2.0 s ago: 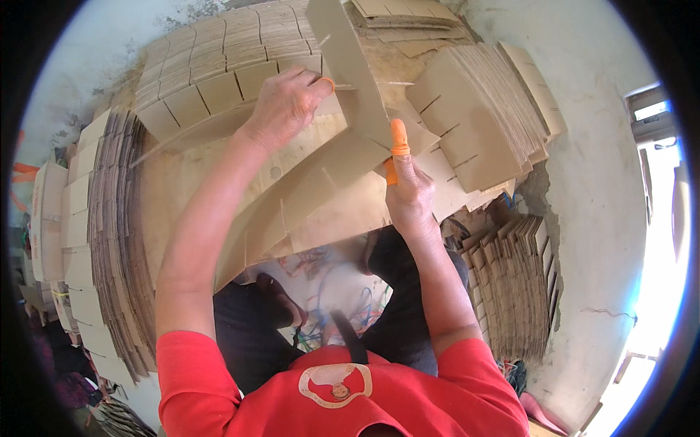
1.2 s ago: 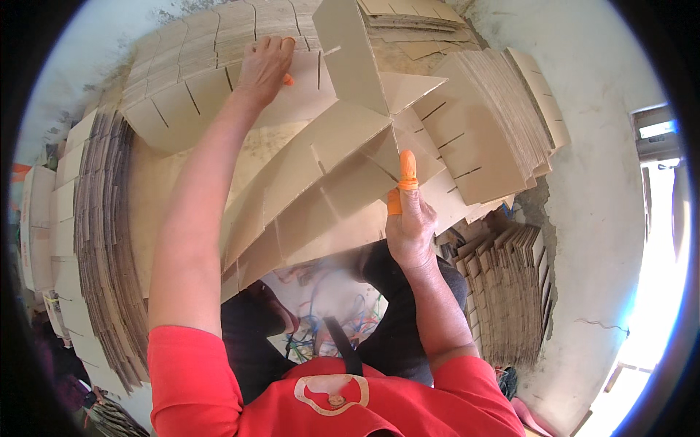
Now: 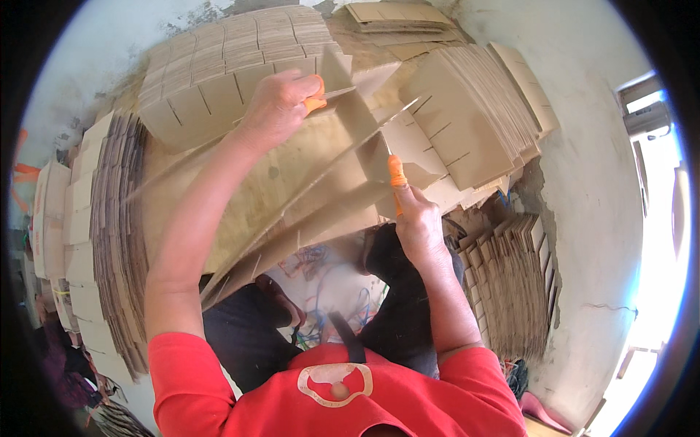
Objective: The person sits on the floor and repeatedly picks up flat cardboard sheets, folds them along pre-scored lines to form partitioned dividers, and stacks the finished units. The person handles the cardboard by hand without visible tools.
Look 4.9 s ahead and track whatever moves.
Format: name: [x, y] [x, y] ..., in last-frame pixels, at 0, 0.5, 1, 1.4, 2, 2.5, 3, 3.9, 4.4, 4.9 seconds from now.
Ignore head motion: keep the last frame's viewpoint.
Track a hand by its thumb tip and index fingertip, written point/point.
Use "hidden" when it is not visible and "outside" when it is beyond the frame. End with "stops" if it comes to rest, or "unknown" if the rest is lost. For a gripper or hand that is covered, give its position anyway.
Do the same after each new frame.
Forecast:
short slotted cardboard sheet: [363, 126] [382, 157] stops
long slotted cardboard strip: [317, 224] [339, 225] [331, 224] [327, 227] [308, 235] [304, 235] [290, 245] [290, 245] [286, 214] [292, 216]
long slotted cardboard strip: [306, 184] [294, 193] [294, 193] [294, 193] [294, 193] [294, 193] [294, 193] [294, 193] [294, 193] [271, 168]
long slotted cardboard strip: [252, 126] [298, 173] [298, 173] [298, 173] [298, 173] [298, 173] [240, 178] [233, 139] stops
short slotted cardboard sheet: [454, 120] [454, 120] [452, 116] [471, 116] [381, 145] [377, 152] [352, 152] [349, 153] [334, 148] [329, 156]
left hand: [316, 101]/[310, 95] [272, 242]/[261, 189] [270, 261]/[264, 255] [273, 252]/[264, 244] [270, 252]/[268, 243] [274, 249]/[271, 239] [264, 143]/[252, 131] [303, 199]/[286, 170] [307, 204]/[300, 195] [272, 161]/[271, 162]
right hand: [405, 208]/[394, 160] [467, 148]/[477, 131] [500, 139]/[504, 133] [529, 111]/[536, 109] [461, 180]/[467, 122] [439, 181]/[434, 128] [412, 171]/[397, 137] [395, 172]/[364, 134] [379, 167]/[352, 140] [386, 190]/[355, 141]

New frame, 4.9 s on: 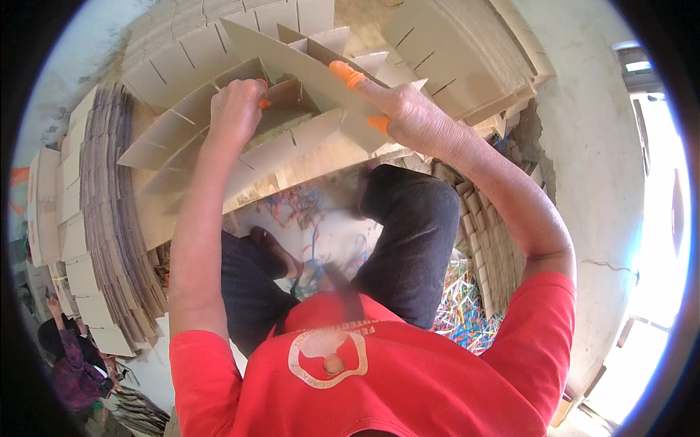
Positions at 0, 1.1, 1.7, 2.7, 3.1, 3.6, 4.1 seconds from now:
long slotted cardboard strip: [279, 153] [275, 151] [304, 144] [274, 159] [269, 159] [269, 160] [284, 154]
long slotted cardboard strip: [257, 111] [231, 128] stops
short slotted cardboard sheet: [437, 60] [437, 60] [437, 60] [301, 58] [282, 72] [272, 94] [277, 116]
left hand: [257, 100]/[255, 101] [299, 119]/[295, 111] [302, 149]/[284, 117] [250, 165]/[257, 150] [249, 161]/[256, 151] [253, 156]/[259, 146] [262, 150]/[263, 140]
right hand: [373, 116]/[337, 65] [359, 98]/[315, 61] [459, 59]/[456, 38] [382, 69]/[375, 9] [344, 75]/[328, 17] [321, 107]/[293, 79] [316, 142]/[288, 115]

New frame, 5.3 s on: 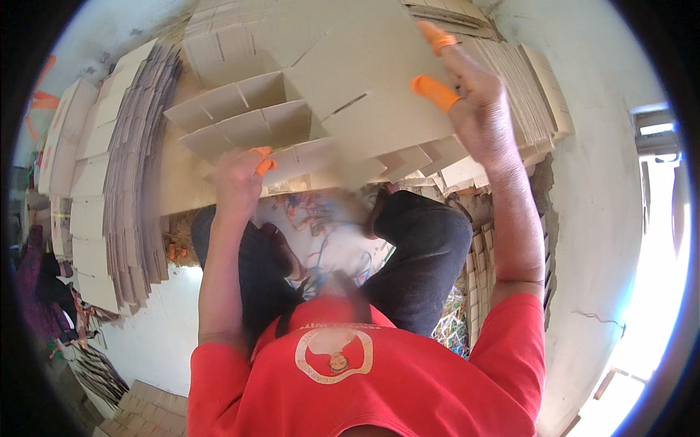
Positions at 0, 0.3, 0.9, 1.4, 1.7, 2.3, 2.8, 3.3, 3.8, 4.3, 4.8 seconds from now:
long slotted cardboard strip: [306, 158] [295, 159] [297, 158] [298, 158] [297, 161] [297, 164] [300, 162] [318, 162] [312, 162] [312, 162] [269, 169]
short slotted cardboard sheet: [355, 71] [302, 83] [298, 84] [296, 93] [292, 98] [277, 105] [267, 94] [284, 138] [270, 122] stops
short slotted cardboard sheet: hidden [471, 99] [471, 99] [471, 99] [471, 99] [471, 99] [471, 99] [471, 99] [476, 98] [450, 49] [209, 122]
left hand: [268, 163]/[268, 152] [274, 159]/[273, 152] [274, 157]/[273, 150] [274, 157]/[275, 148] [273, 158]/[275, 152] [273, 157]/[273, 154] [276, 159]/[276, 152] [275, 162]/[273, 148] [252, 176]/[243, 141] [227, 174]/[215, 150] [232, 167]/[233, 156]
right hand: [423, 80]/[425, 32] [355, 91]/[351, 47] [352, 87]/[342, 36] [356, 97]/[345, 46] [350, 106]/[339, 59] [338, 118]/[325, 67] [336, 135]/[322, 83] [340, 142]/[323, 117] [509, 117]/[519, 112] [486, 66]/[505, 47] [287, 112]/[280, 64]

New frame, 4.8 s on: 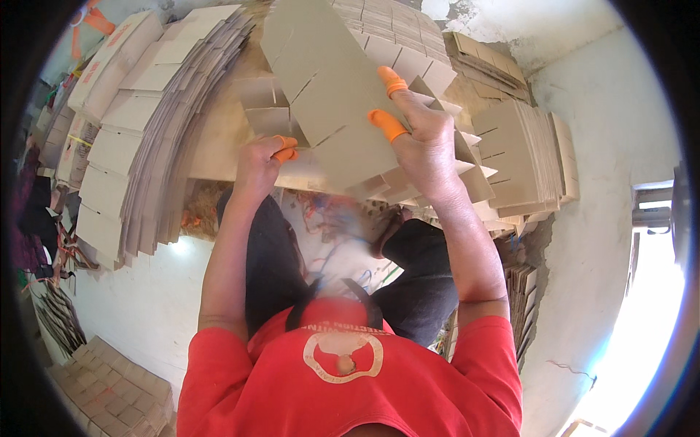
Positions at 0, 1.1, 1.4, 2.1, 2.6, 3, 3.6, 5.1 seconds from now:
short slotted cardboard sheet: [450, 134] [450, 134] [432, 137] hidden hidden hidden hidden hidden
long slotted cardboard strip: [306, 166] [365, 162] [351, 172] hidden hidden hidden hidden hidden
long slotted cardboard strip: [279, 120] [279, 120] [351, 124] hidden hidden hidden hidden hidden
long slotted cardboard strip: [262, 91] [262, 91] [342, 90] hidden hidden hidden hidden hidden
short slotted cardboard sheet: [422, 138] [422, 138] [397, 131] hidden hidden hidden hidden hidden
short slotted cardboard sheet: [389, 130] [389, 130] [349, 125] hidden hidden hidden hidden hidden
short slotted cardboard sheet: [343, 121] [343, 121] [309, 124] hidden hidden hidden hidden hidden
short slotted cardboard sheet: [334, 98] [296, 117] [280, 78] hidden hidden hidden hidden hidden
short slotted cardboard sheet: [503, 153] [503, 153] [503, 153] [503, 153] [500, 153] [504, 153] [509, 108] [453, 87]
long slotted cardboard strip: [377, 57] [377, 57] [377, 57] [377, 57] [377, 57] [377, 57] [363, 56] [362, 101]
left hand: [288, 151]/[292, 141] [290, 149]/[293, 139] [292, 135]/[310, 92] [185, 113]/[193, 84] [149, 120]/[147, 105] [240, 106]/[237, 94] [399, 67]/[405, 38] [412, 111]/[421, 109]
right hand: [376, 118]/[384, 76] [323, 171]/[316, 142] [402, 87]/[419, 76] [488, 145]/[489, 126] [523, 180]/[533, 176] [536, 177]/[535, 176] [518, 138]/[532, 135] [460, 130]/[475, 114]

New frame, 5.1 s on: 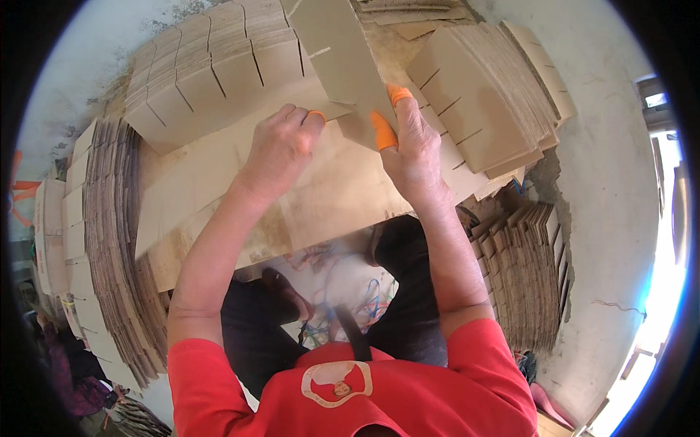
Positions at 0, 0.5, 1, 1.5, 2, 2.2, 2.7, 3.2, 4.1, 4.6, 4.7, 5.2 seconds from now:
short slotted cardboard sheet: [345, 66] [334, 71] [344, 66] [345, 60] [350, 57] [337, 59] [349, 70] [345, 70] [344, 74] [350, 95] [355, 95] [373, 134]
long slotted cardboard strip: [241, 158] [245, 169] [294, 180] [302, 179] [303, 179] [301, 187] [300, 203] [319, 198] [311, 211] [314, 230] stops
long slotted cardboard strip: [213, 93] [213, 93] [213, 93] [221, 94] [227, 95] [229, 102] [271, 144] [287, 145] [283, 162] [284, 183] [286, 187] [300, 195]
long slotted cardboard strip: hidden hidden hidden hidden hidden hidden [201, 93] [218, 93] [225, 102] [233, 116] [239, 124] [324, 170]
left hand: [304, 132]/[313, 124] [294, 135]/[303, 128] [325, 132]/[302, 113] [264, 61]/[264, 43] [269, 62]/[270, 52] [271, 69]/[273, 69] [316, 112]/[311, 96] [269, 59]/[268, 39] [280, 62]/[279, 57] [278, 66]/[277, 62] [287, 73]/[285, 68] [317, 166]/[297, 121]
right hand: [376, 123]/[386, 90] [371, 126]/[382, 95] [376, 141]/[379, 96] [386, 142]/[391, 85] [389, 140]/[395, 83] [384, 145]/[380, 90] [396, 167]/[383, 118] [395, 167]/[390, 121] [400, 177]/[388, 127] [412, 197]/[396, 142] [414, 199]/[401, 144] [408, 186]/[391, 155]

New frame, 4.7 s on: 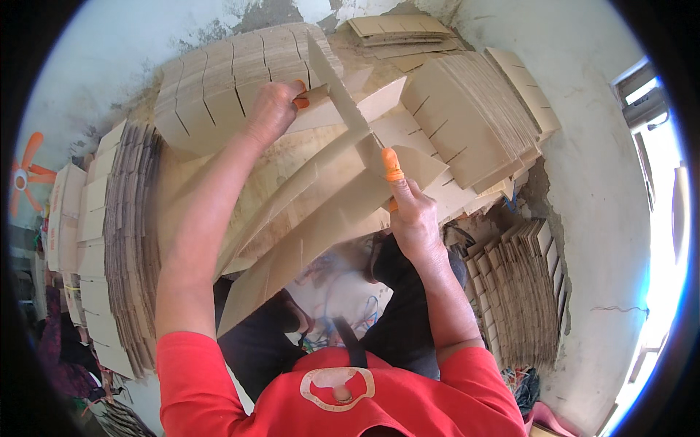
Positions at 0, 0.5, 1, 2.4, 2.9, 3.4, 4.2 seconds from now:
short slotted cardboard sheet: [352, 115] [368, 150] [378, 164] stops
long slotted cardboard strip: [317, 229] [315, 234] [326, 214] [316, 214] [314, 226] [308, 233] [313, 214]
long slotted cardboard strip: [260, 133] [266, 194] stops
short slotted cardboard sheet: [427, 158] [427, 158] [434, 171] [455, 129] [449, 148] [365, 152] [352, 160]
left hand: [299, 98]/[297, 94] [321, 168]/[306, 133] [258, 238]/[263, 221] [255, 234]/[257, 219] [293, 234]/[290, 220] [315, 220]/[317, 212] [303, 211]/[312, 202]
right hand: [403, 203]/[388, 153] [398, 194]/[384, 168] [447, 180]/[469, 164] [495, 145]/[495, 133] [487, 140]/[499, 103] [418, 172]/[410, 136] [401, 187]/[376, 148]

